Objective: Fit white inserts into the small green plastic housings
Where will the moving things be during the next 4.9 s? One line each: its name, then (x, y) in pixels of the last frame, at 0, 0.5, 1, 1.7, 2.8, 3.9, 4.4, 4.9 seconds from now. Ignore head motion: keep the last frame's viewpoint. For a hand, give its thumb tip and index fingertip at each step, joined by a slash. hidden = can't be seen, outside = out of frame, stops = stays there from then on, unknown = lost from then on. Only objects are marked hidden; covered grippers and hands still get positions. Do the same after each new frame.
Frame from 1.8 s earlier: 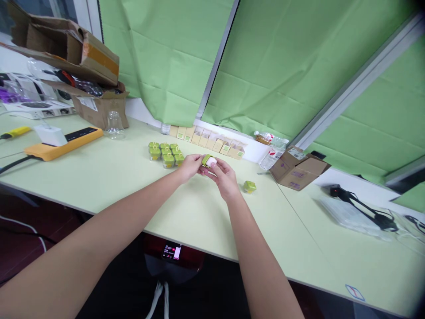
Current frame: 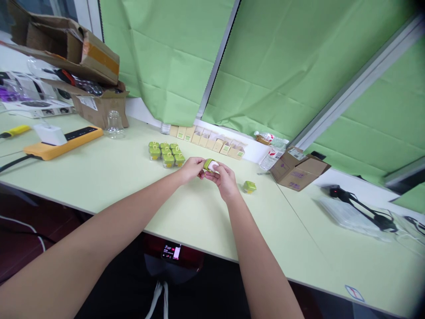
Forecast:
small green plastic housing: (208, 164) (208, 165) (210, 174) (218, 173) (211, 172) (205, 176) (165, 177) (143, 162)
white plastic insert: (213, 166) (213, 166) (214, 179) hidden hidden hidden hidden hidden
left hand: (209, 162)/(209, 167) (210, 161)/(209, 167) (212, 167)/(210, 172) (210, 171)/(212, 163) (211, 184)/(213, 170) (211, 184)/(209, 179) (169, 183)/(167, 176) (149, 168)/(144, 159)
right hand: (213, 165)/(212, 163) (213, 166)/(212, 163) (211, 169)/(213, 168) (218, 166)/(220, 168) (214, 167)/(215, 168) (208, 174)/(210, 176) stops

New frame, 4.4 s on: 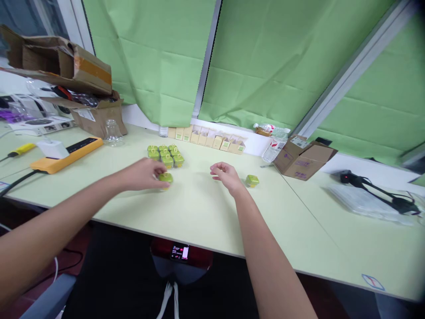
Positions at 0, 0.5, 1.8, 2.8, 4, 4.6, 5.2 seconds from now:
small green plastic housing: (165, 179) (143, 166) (154, 162) stops
left hand: (169, 185)/(167, 178) (148, 172)/(143, 164) (156, 164)/(152, 161) (159, 168)/(153, 157) (144, 137)/(150, 142) (146, 137)/(152, 145) (138, 134)/(141, 139)
right hand: (211, 168)/(212, 170) (210, 170)/(211, 171) (212, 168)/(213, 170) (213, 167)/(214, 169) (249, 170)/(251, 172) (246, 172)/(248, 172) (247, 173)/(246, 173)

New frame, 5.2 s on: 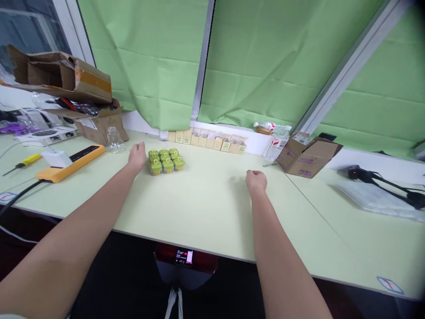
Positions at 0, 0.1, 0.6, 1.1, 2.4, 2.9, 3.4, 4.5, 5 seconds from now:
small green plastic housing: hidden hidden (215, 175) (227, 169) (215, 165) (217, 166) (216, 174) (216, 169) (217, 166)
left hand: (138, 140)/(141, 144) (139, 136)/(141, 137) (221, 182)/(219, 162) (208, 175)/(206, 165) (212, 173)/(220, 160) (214, 176)/(222, 160) (217, 181)/(220, 170) (215, 164)/(214, 170) (214, 163)/(215, 167)
right hand: (249, 173)/(248, 173) (247, 173)/(245, 173) (215, 171)/(213, 169) (228, 164)/(226, 165) (213, 168)/(212, 168) (219, 170)/(216, 168) (222, 178)/(215, 173) (218, 170)/(217, 173) (220, 168)/(217, 171)

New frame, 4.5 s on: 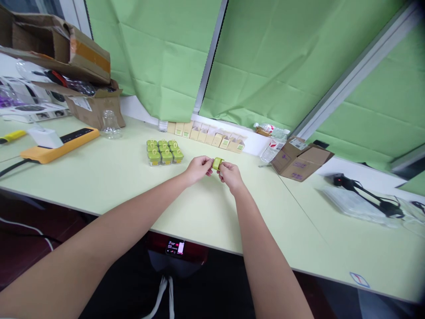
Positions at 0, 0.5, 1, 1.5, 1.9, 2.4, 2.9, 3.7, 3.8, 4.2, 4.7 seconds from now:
small green plastic housing: (216, 164) (217, 162) (217, 163) (216, 162) (217, 162) (217, 165) (215, 166) (208, 169) stops
left hand: (215, 160)/(214, 165) (215, 158)/(215, 163) (215, 161)/(215, 164) (214, 159)/(213, 162) (214, 161)/(214, 159) (213, 165)/(215, 163) (212, 172)/(219, 159) (209, 175)/(212, 167) (209, 177)/(211, 169) (209, 176)/(208, 170) (209, 177)/(205, 175)

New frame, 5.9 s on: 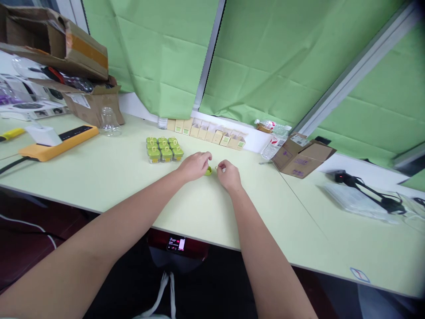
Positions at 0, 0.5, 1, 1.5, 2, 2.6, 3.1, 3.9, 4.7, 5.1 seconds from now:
white plastic insert: hidden hidden hidden (218, 169) (216, 159) stops
left hand: (206, 161)/(211, 160) (209, 162)/(213, 162) (211, 165)/(215, 163) (217, 174)/(225, 164) (215, 166)/(219, 157) (217, 162)/(216, 153) (216, 160)/(215, 153) (216, 155)/(214, 153) stops
right hand: (219, 168)/(218, 168) (223, 163)/(224, 162) (215, 167)/(217, 170) (225, 152)/(217, 159) (217, 164)/(220, 156) (214, 163)/(216, 150) (212, 162)/(214, 154) (212, 164)/(214, 155) (211, 163)/(214, 157) (215, 158)/(215, 156)

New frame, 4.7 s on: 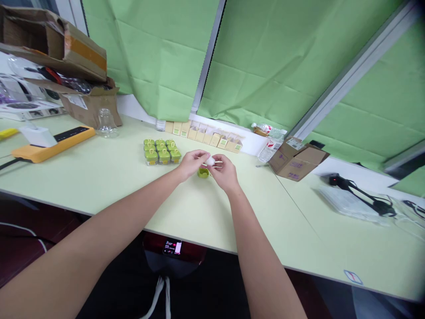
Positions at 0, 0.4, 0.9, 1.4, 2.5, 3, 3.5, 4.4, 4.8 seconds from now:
left hand: (211, 155)/(210, 156) (212, 155)/(210, 157) (213, 157)/(211, 158) (213, 159)/(212, 157) (215, 163)/(212, 159) (213, 159)/(210, 159) (213, 159)/(209, 158) (205, 169)/(209, 162) (204, 175)/(206, 176)
right hand: (209, 165)/(212, 160) (212, 160)/(212, 159) (212, 161)/(214, 159) (215, 158)/(215, 159) (213, 159)/(214, 161) (216, 157)/(212, 159) (211, 159)/(211, 159) (221, 176)/(225, 168) (215, 174)/(214, 174)

